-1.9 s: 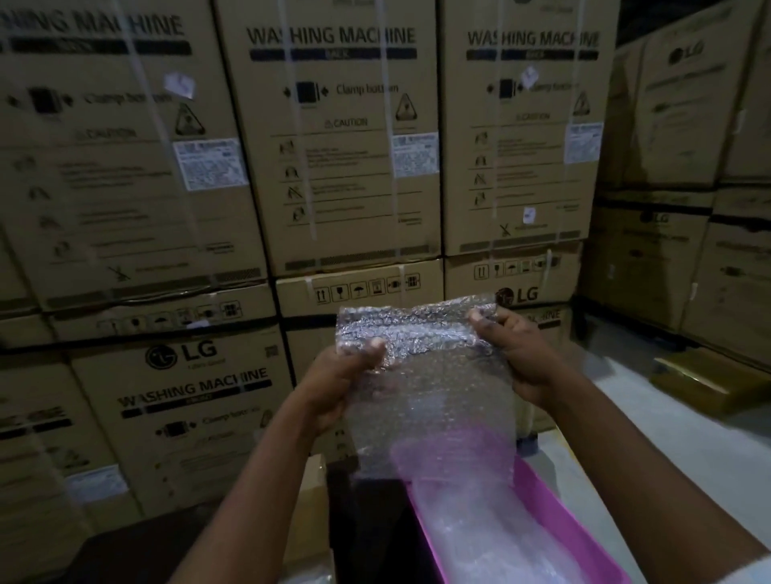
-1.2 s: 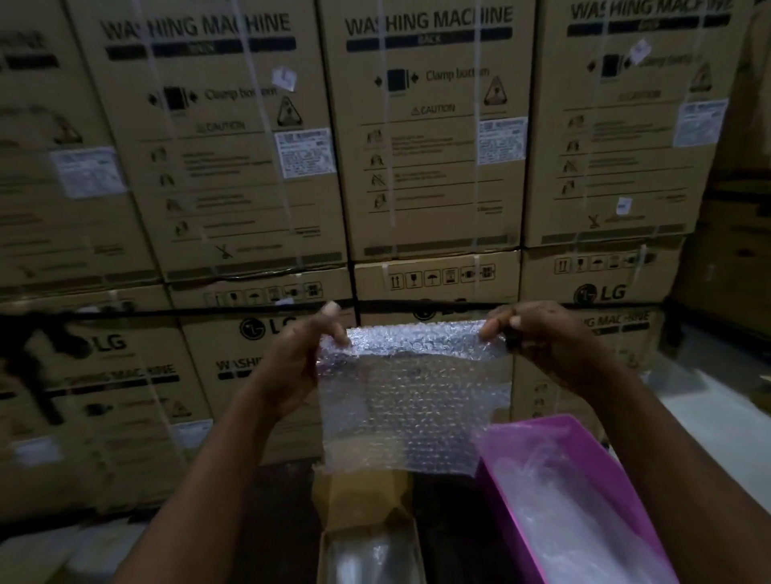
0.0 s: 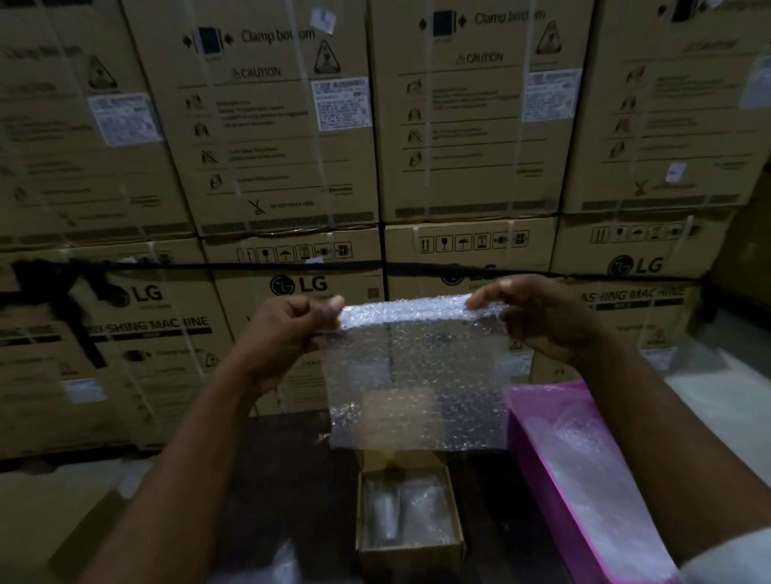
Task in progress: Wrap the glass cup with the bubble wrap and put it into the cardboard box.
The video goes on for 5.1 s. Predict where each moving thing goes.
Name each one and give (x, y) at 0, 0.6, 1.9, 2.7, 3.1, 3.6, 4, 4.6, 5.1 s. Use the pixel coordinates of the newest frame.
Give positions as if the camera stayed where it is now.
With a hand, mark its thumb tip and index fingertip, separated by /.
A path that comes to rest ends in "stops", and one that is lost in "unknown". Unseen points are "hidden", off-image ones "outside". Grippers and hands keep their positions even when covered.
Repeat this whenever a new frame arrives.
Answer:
small bubble wrap sheet: (417, 367) (413, 347) (408, 359) (416, 365) (412, 362) (415, 366) (412, 353) (409, 340) (407, 356)
left hand: (340, 305)/(340, 322) (313, 303)/(354, 316) (358, 346)/(358, 339) (355, 333)/(353, 330) (358, 362)/(350, 347) (343, 358)/(347, 361) (359, 366)/(354, 333) (342, 355)/(340, 342) (358, 364)/(358, 336)
right hand: (496, 288)/(474, 303) (468, 309)/(466, 287) (465, 339)/(451, 318) (460, 347)/(451, 311) (463, 346)/(457, 332) (488, 335)/(459, 343) (462, 342)/(455, 321) (474, 337)/(454, 332) (462, 364)/(442, 322)

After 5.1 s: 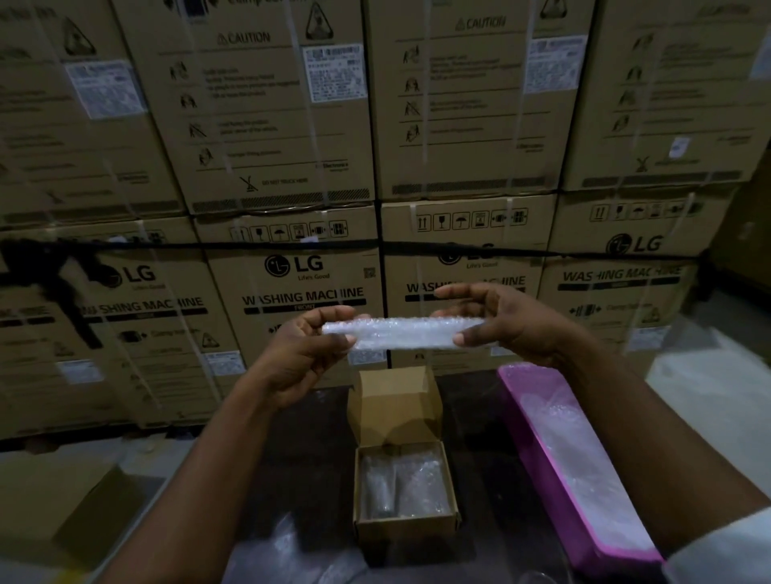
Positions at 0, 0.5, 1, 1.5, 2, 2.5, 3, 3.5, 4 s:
small bubble wrap sheet: (404, 334) (415, 361) (422, 314) (428, 322) (433, 321) (449, 317) (509, 413) (559, 506) (573, 546)
left hand: (353, 342)/(353, 314) (367, 319)/(372, 284) (417, 320)/(415, 312) (430, 327)/(427, 280) (431, 313)/(439, 280) (450, 325)/(444, 298) (495, 405)/(505, 397) (547, 499)/(539, 488) (544, 572)/(528, 531)
right hand: (459, 341)/(439, 299) (420, 363)/(413, 356) (431, 318)/(430, 308) (441, 314)/(435, 278) (449, 299)/(440, 284) (463, 301)/(468, 266) (513, 403)/(513, 380) (556, 509)/(557, 486) (572, 547)/(573, 528)

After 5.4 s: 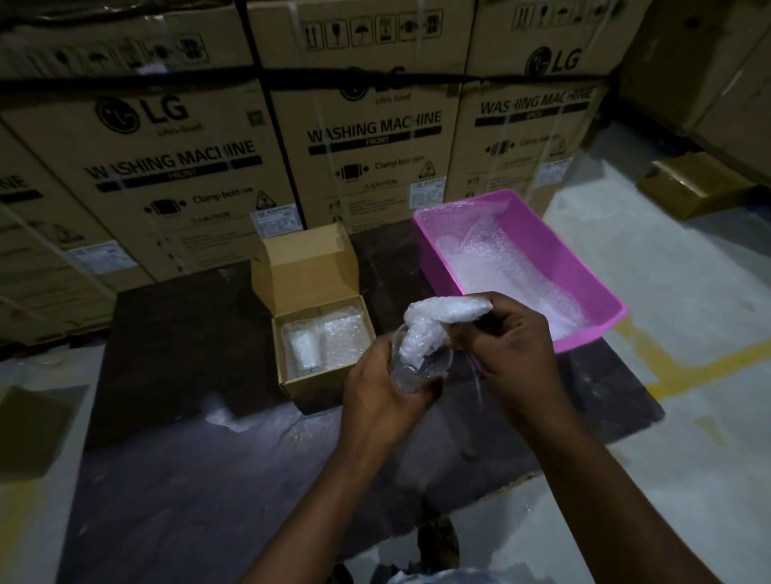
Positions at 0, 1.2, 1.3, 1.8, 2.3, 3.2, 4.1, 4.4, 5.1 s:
small bubble wrap sheet: (431, 323) (411, 343) (411, 346) (413, 347) (394, 358) (382, 364) (331, 283) (342, 311) (340, 327)
clear glass cup: (418, 364) (406, 366) (405, 367) (403, 371) (390, 368) (380, 367) (331, 289) (342, 315) (342, 337)
left hand: (439, 378)/(414, 332) (434, 381)/(399, 332) (433, 382)/(398, 332) (434, 380)/(397, 334) (421, 379)/(387, 331) (399, 371)/(370, 328) (317, 302)/(320, 277) (332, 325)/(335, 304) (331, 351)/(340, 346)
right hand: (447, 325)/(444, 303) (433, 345)/(423, 335) (426, 350)/(421, 337) (415, 346)/(403, 315) (390, 360)/(372, 332) (387, 294)/(387, 295) (341, 290)/(328, 270) (346, 319)/(346, 306) (337, 343)/(341, 324)

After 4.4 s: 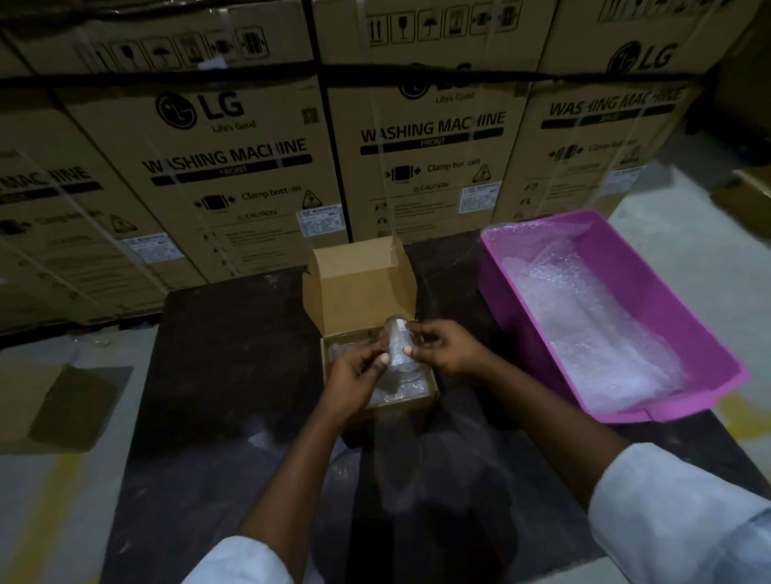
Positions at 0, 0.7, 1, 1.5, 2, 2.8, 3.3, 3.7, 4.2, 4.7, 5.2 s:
small bubble wrap sheet: (400, 343) (393, 355) (398, 364) stops
clear glass cup: (401, 349) (394, 366) (399, 371) stops
large bubble wrap sheet: hidden hidden hidden hidden (603, 328) (559, 345) (617, 321) (656, 215) (705, 184) (632, 203) (587, 214)
left hand: (387, 356)/(392, 333) (380, 379)/(391, 374) (371, 348)/(378, 339) (461, 317)/(475, 311) (575, 267)/(571, 259) (535, 282)/(533, 280) (588, 254)/(601, 247) (613, 170)/(560, 168) (632, 103)/(602, 86) (541, 112)/(516, 126) (291, 9)/(336, 64)
right hand: (404, 352)/(402, 334) (388, 372)/(392, 349) (397, 339)/(396, 325) (469, 317)/(460, 303) (624, 252)/(618, 256) (558, 287)/(550, 285) (607, 244)/(600, 233) (723, 182)/(739, 139) outside (695, 123)/(674, 112) outside

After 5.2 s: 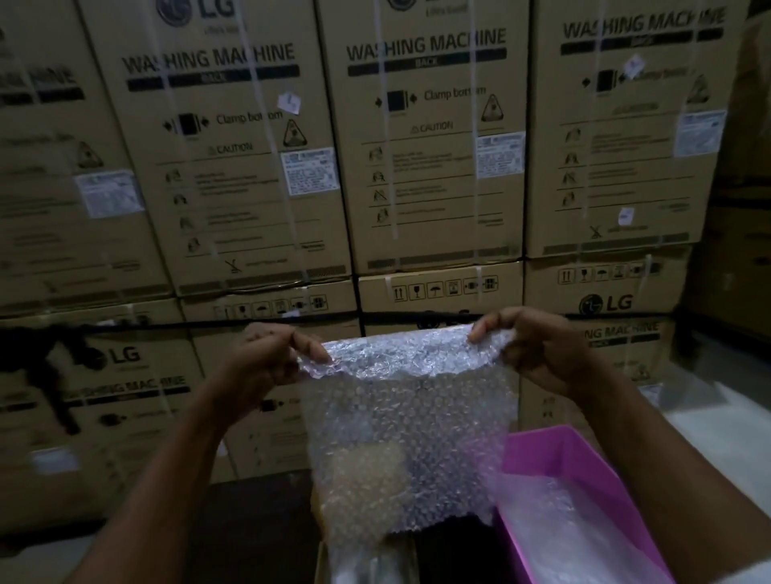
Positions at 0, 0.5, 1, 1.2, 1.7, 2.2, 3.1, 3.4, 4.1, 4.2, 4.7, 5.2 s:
large bubble wrap sheet: (407, 427) (311, 445) (279, 439) (291, 448) (289, 444) (300, 427) (302, 422) (310, 423) (320, 449) (310, 451) (314, 425) (301, 458)
left hand: (304, 347)/(321, 360) (236, 351)/(241, 344) (195, 384)/(214, 365) (211, 370)/(203, 376) (203, 370)/(215, 385) (237, 375)/(246, 364) (245, 390)/(248, 359) (247, 397)/(243, 393) (247, 403)/(254, 395) (244, 405)/(241, 400) (261, 418)/(277, 408) (260, 408)/(275, 392)
right hand: (503, 331)/(478, 337) (400, 330)/(401, 318) (388, 348)/(378, 329) (391, 342)/(387, 331) (393, 326)/(382, 337) (389, 343)/(381, 333) (383, 359)/(374, 319) (392, 361)/(380, 343) (398, 370)/(384, 359) (393, 374)/(384, 365) (394, 368)/(381, 338) (390, 415)/(387, 404)

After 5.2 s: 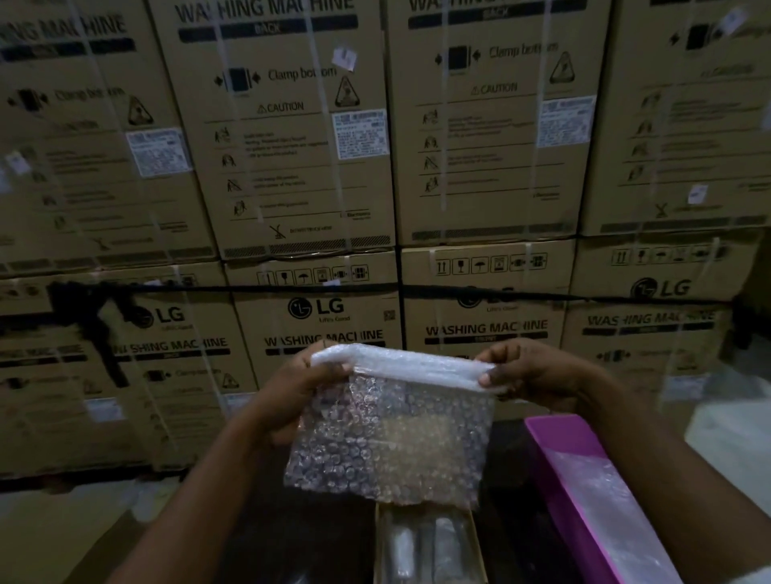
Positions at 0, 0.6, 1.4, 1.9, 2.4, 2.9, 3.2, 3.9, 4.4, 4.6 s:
large bubble wrap sheet: (395, 421) (434, 414) (423, 409) (429, 394) (424, 377) (421, 369) (424, 370) (420, 382) (410, 359) (417, 356)
left hand: (351, 370)/(358, 355) (359, 383)/(355, 379) (365, 393)/(367, 385) (359, 384)/(364, 381) (363, 366)/(358, 364) (356, 367)/(366, 360) (337, 375)/(340, 381) (349, 397)/(353, 383) (424, 412)/(418, 355) (415, 384)/(419, 350)
right hand: (481, 385)/(473, 374) (508, 367)/(498, 361) (493, 370)/(493, 366) (513, 366)/(499, 359) (497, 355)/(488, 339) (501, 361)/(489, 343) (525, 356)/(505, 362) (504, 376)/(489, 367) (478, 356)/(472, 348) (474, 346)/(466, 339)

